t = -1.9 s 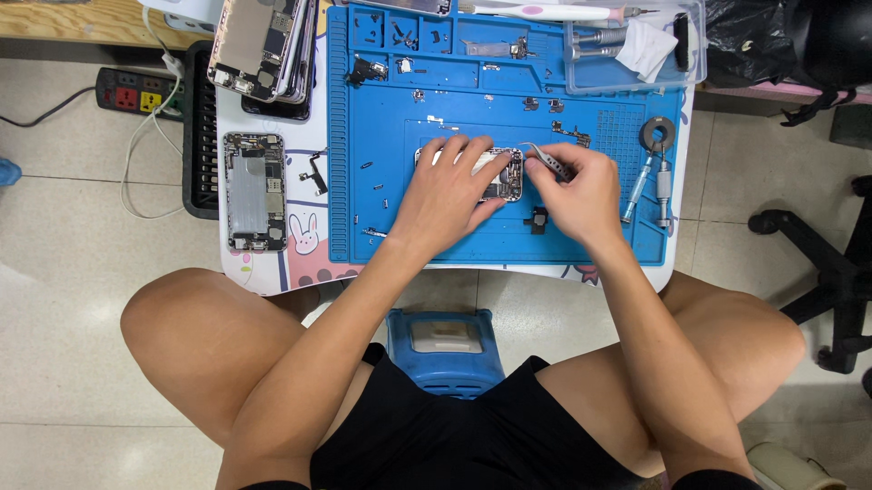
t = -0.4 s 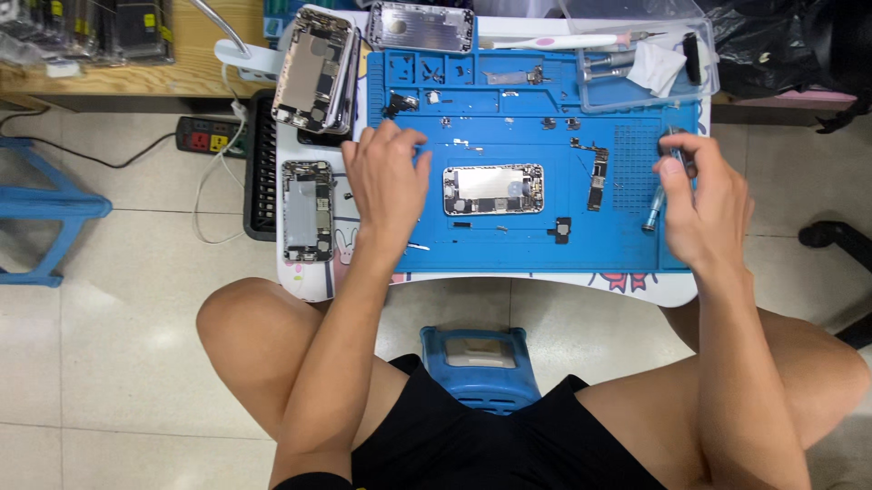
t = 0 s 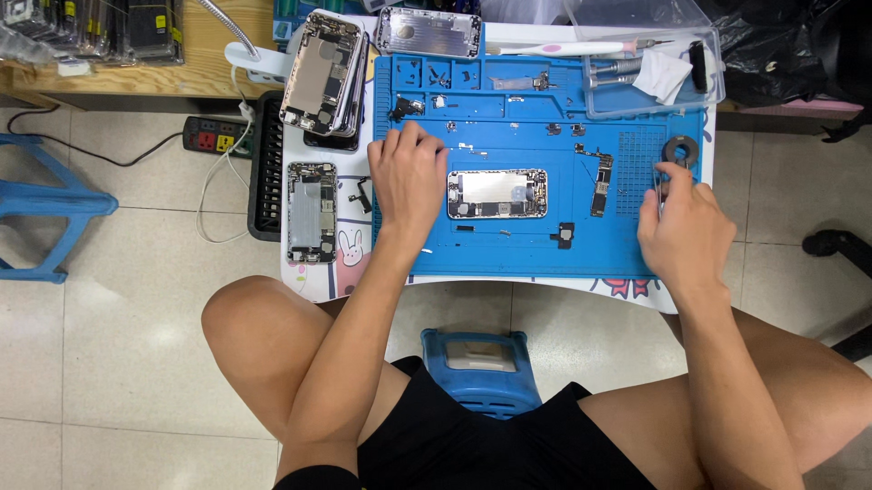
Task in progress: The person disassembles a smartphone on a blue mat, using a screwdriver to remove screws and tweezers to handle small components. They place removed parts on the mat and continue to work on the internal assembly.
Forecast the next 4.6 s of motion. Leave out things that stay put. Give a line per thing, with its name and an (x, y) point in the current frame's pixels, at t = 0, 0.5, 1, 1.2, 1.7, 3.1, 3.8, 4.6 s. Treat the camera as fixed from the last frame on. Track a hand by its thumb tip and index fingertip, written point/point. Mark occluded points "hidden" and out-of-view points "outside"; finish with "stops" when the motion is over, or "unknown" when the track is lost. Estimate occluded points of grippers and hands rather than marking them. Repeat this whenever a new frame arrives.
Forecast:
curved metal tweezers: (659, 195) (641, 208) (649, 195) (639, 184) stops
blue precision screwdriver: (662, 212) (662, 212) (662, 212) (662, 212) (667, 200) (610, 205) (598, 203) (601, 199)
left hand: (447, 151)/(439, 146) (441, 145)/(434, 145) (463, 144)/(460, 152) (504, 169)/(509, 181) (521, 188)/(533, 202) (498, 194)/(512, 194) (514, 197)/(526, 200) (515, 197)/(532, 192)
right hand: (652, 194)/(663, 168) (624, 219)/(638, 183) (635, 211)/(650, 181) (694, 195)/(703, 196) (652, 207)/(672, 218) (581, 196)/(584, 190) (563, 188)/(563, 197) (569, 183)/(567, 195)

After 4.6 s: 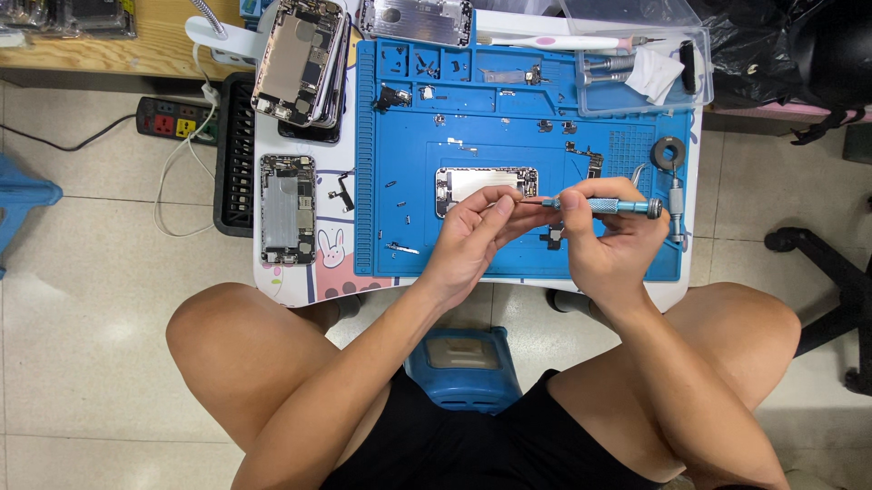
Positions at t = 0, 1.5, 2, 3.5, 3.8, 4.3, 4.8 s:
blue precision screwdriver: (604, 206) (589, 163) (578, 157) (562, 156) stops
left hand: (510, 199)/(527, 193) (527, 213)/(528, 184) stops
right hand: (568, 187)/(565, 199) (565, 161)/(562, 165) (553, 159)/(555, 164) stops

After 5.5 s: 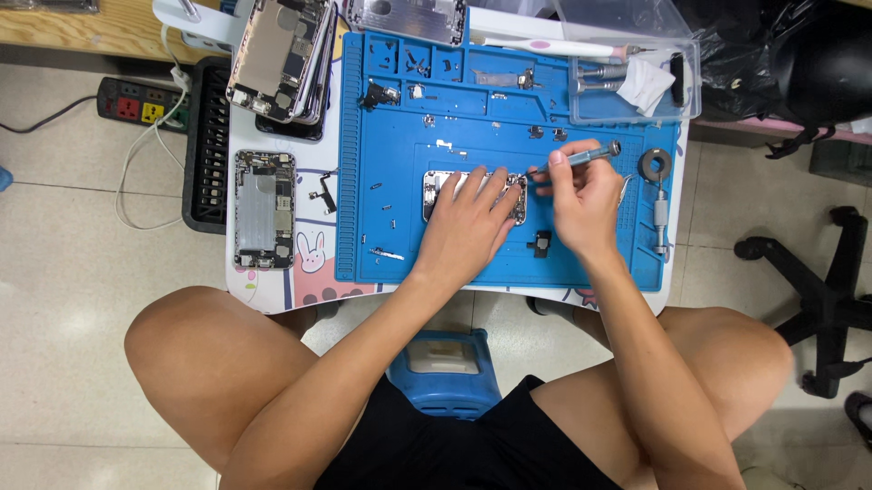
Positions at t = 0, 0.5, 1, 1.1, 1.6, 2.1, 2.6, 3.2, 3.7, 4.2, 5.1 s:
blue precision screwdriver: (579, 158) (580, 160) (569, 158) (570, 158) (579, 156) (589, 158) (575, 174) (580, 178) (578, 181) (600, 165) (575, 169)
left hand: (513, 220)/(516, 191) (512, 219)/(516, 190) (513, 218)/(514, 194) (512, 220)/(512, 196) (512, 218)/(510, 192) (513, 211)/(508, 185) (518, 192)/(522, 183) (515, 194)/(525, 186) (516, 195)/(522, 186) (513, 209)/(509, 202) (506, 215)/(505, 197)
right hand: (556, 154)/(550, 160) (562, 156)/(552, 159) (553, 155)/(547, 160) (553, 154)/(547, 159) (565, 149)/(556, 154) (575, 148)/(566, 155) (557, 170)/(552, 172) (561, 172)/(555, 175) (554, 177)/(550, 179) (576, 159)/(571, 161) (551, 166)/(551, 170)

